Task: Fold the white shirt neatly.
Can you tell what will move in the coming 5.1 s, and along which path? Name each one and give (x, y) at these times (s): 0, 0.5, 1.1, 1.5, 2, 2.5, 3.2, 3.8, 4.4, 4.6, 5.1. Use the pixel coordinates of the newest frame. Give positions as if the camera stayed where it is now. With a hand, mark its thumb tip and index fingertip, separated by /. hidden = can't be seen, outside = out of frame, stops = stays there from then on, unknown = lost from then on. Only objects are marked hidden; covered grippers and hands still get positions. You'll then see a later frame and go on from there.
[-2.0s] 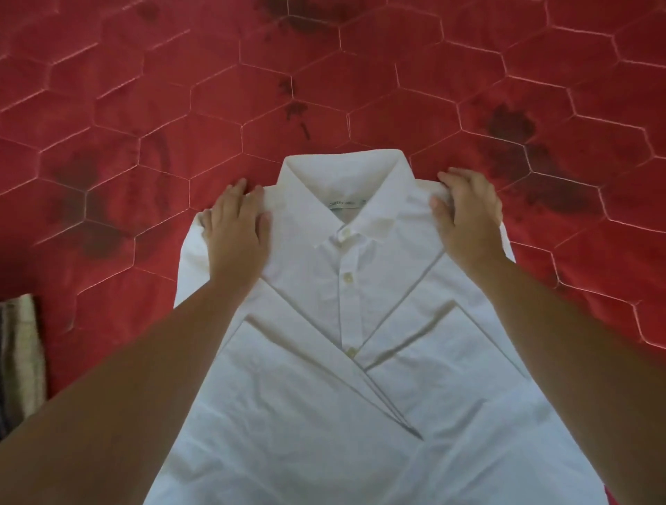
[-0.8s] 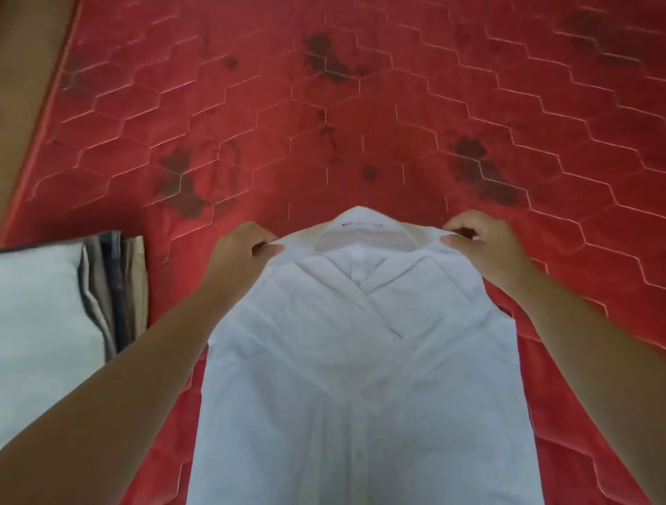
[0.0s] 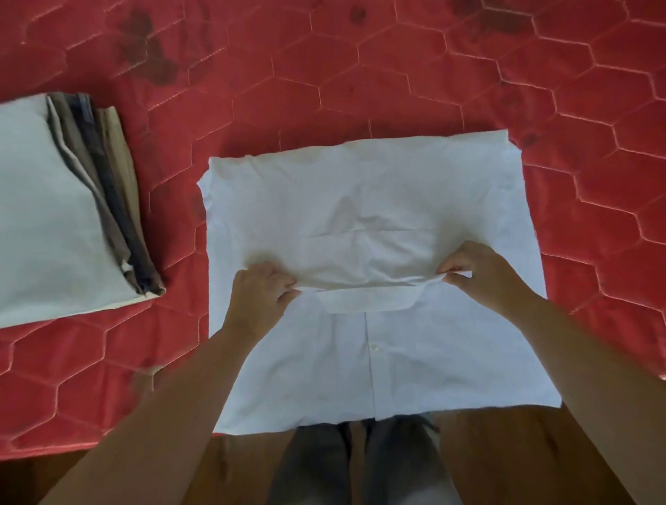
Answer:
white shirt: (369, 283) (371, 280) (371, 280) (371, 280) (371, 280) (371, 280) (370, 274) (367, 236) (371, 190) (369, 214) (368, 236)
left hand: (294, 296)/(289, 290) (352, 270)/(345, 242) (292, 220)/(288, 192) (270, 180)/(254, 150) (367, 178)/(365, 156) (377, 174)/(372, 151) (295, 167)/(274, 145) (251, 117)/(242, 112) (208, 139)/(201, 124) (222, 243)/(229, 231) (278, 329)/(269, 311)
right hand: (445, 278)/(437, 274) (369, 268)/(368, 234) (344, 227)/(346, 204) (289, 199)/(291, 166) (381, 179)/(380, 157) (472, 157)/(488, 125) (397, 159)/(408, 134) (458, 102)/(459, 93) (543, 85)/(522, 80) (530, 204)/(501, 197) (471, 313)/(458, 290)

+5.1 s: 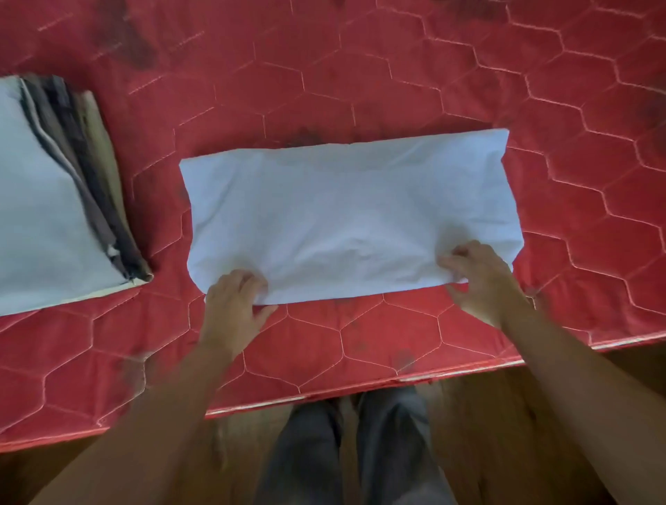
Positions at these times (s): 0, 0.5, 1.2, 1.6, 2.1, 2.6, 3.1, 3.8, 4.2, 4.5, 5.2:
white shirt: (354, 219) (353, 216) (353, 216) (353, 216) (353, 216) (347, 217) (320, 209) (277, 214) (268, 219) (269, 228) (261, 223)
left hand: (269, 311)/(259, 294) (330, 209)/(329, 187) (312, 211)/(301, 192) (365, 240)/(360, 209) (364, 243)/(358, 212) (365, 244)/(359, 212) (297, 242)/(283, 218) (226, 278)/(203, 248) (177, 249)/(190, 254) (190, 263)/(191, 269) (207, 205)/(200, 182)
right hand: (454, 288)/(441, 267) (352, 201)/(348, 177) (427, 189)/(434, 165) (435, 248)/(441, 216) (476, 231)/(507, 203) (475, 228)/(498, 188) (406, 197)/(403, 140) (230, 245)/(199, 216) (208, 250)/(201, 210) (253, 221)/(242, 197) (273, 190)/(264, 168)

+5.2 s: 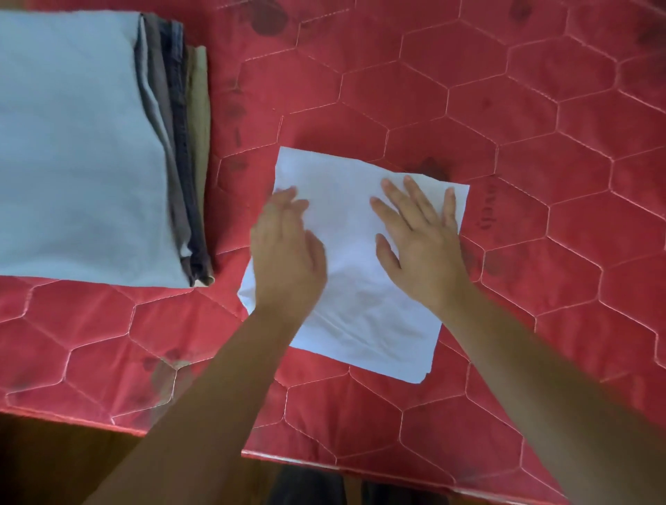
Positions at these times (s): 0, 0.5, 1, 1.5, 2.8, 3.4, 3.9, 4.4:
white shirt: (356, 266) (356, 266) (356, 266) (352, 264) (191, 184) outside (4, 137) (26, 142)
left hand: (306, 231)/(304, 200) (335, 215)/(320, 172) (339, 283)/(341, 248) (284, 276)/(269, 237) (137, 201)/(102, 152) outside outside outside
right hand: (382, 230)/(377, 199) (380, 223)/(398, 185) (355, 287)/(364, 256) (401, 315)/(423, 278) (301, 231)/(313, 170) (68, 158)/(55, 100) (115, 171)/(110, 117) (118, 126)/(111, 70)

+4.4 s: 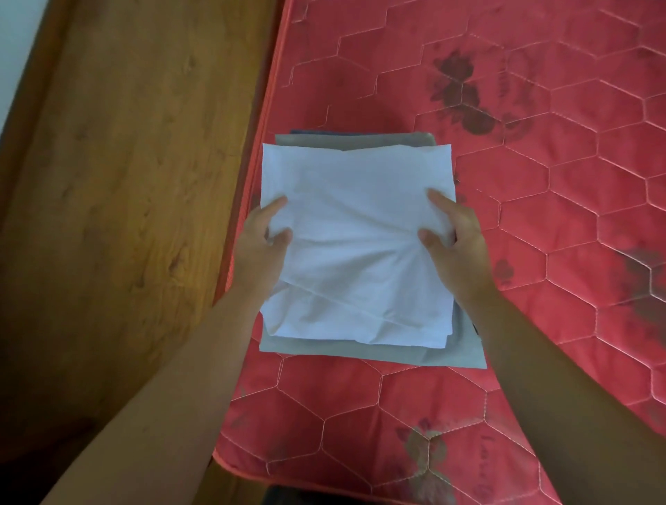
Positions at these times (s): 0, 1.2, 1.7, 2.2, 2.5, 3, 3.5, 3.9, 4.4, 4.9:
white shirt: (358, 245) (357, 243) (361, 240) (362, 239) (362, 225) (418, 208) hidden hidden hidden hidden
left hand: (289, 227)/(286, 193) (298, 256)/(261, 224) (299, 257)/(275, 233) (300, 254)/(268, 234) (280, 243)/(247, 199) (180, 206)/(120, 77) unknown
right hand: (425, 228)/(430, 186) (408, 262)/(448, 209) (412, 264)/(454, 230) (422, 267)/(445, 228) (440, 255)/(462, 209) (622, 262)/outside unknown

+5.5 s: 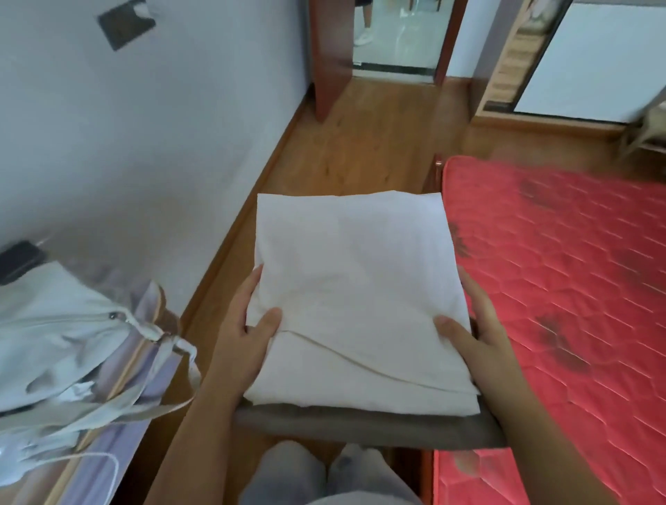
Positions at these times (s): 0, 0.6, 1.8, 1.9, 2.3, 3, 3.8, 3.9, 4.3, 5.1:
white shirt: (356, 302) (371, 115) outside outside outside outside outside outside outside outside
stack of folded trousers: (362, 426) (354, 164) (442, 12) (454, 8) outside outside outside outside outside outside
left hand: (282, 302)/(261, 261) (326, 107)/(323, 86) outside outside outside outside outside outside outside outside
right hand: (438, 317)/(456, 266) (417, 136)/(436, 105) (486, 6)/outside (497, 4)/outside outside outside outside outside outside outside

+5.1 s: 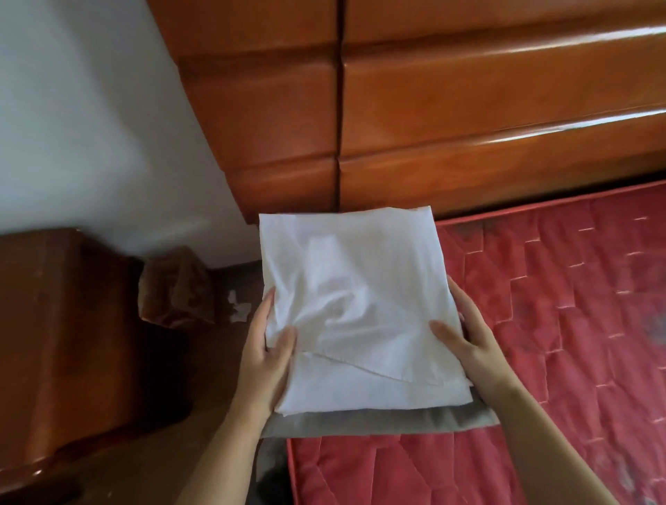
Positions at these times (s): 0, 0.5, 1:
white shirt: (359, 310) (360, 326) (366, 320)
stack of folded trousers: (375, 422) (374, 404) (381, 403)
left hand: (301, 320)/(275, 289) (314, 332)/(292, 307) (315, 334)/(298, 310)
right hand: (430, 319)/(442, 278) (411, 326)/(418, 293) (421, 318)/(433, 287)

